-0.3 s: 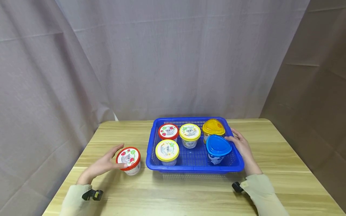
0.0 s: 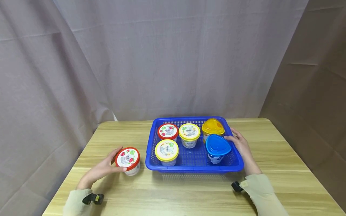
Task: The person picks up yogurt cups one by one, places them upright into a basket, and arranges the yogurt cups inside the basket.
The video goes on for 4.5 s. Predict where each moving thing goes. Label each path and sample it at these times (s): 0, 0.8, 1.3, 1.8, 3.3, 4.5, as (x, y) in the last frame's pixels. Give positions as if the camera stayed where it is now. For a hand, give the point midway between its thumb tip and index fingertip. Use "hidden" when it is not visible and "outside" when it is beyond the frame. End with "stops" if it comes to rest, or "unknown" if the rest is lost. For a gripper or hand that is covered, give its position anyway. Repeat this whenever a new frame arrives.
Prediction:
red-rimmed strawberry yogurt cup: (128, 160) (128, 160) (128, 160) (128, 160) (122, 132) (159, 118)
left hand: (131, 156) (131, 158) (131, 160) (131, 159) (126, 132) (163, 117)

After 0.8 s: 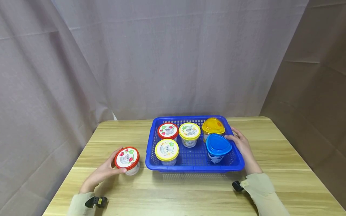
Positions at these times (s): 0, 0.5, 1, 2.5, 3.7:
red-rimmed strawberry yogurt cup: (128, 160) (128, 160) (128, 160) (122, 132) (159, 117)
left hand: (131, 158) (131, 160) (131, 159) (126, 132) (163, 117)

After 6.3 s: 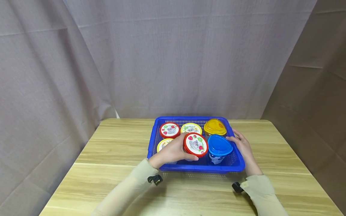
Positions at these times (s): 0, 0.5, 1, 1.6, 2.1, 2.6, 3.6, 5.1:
left hand: (201, 145) (202, 148) (202, 150) (202, 151) (198, 151) stops

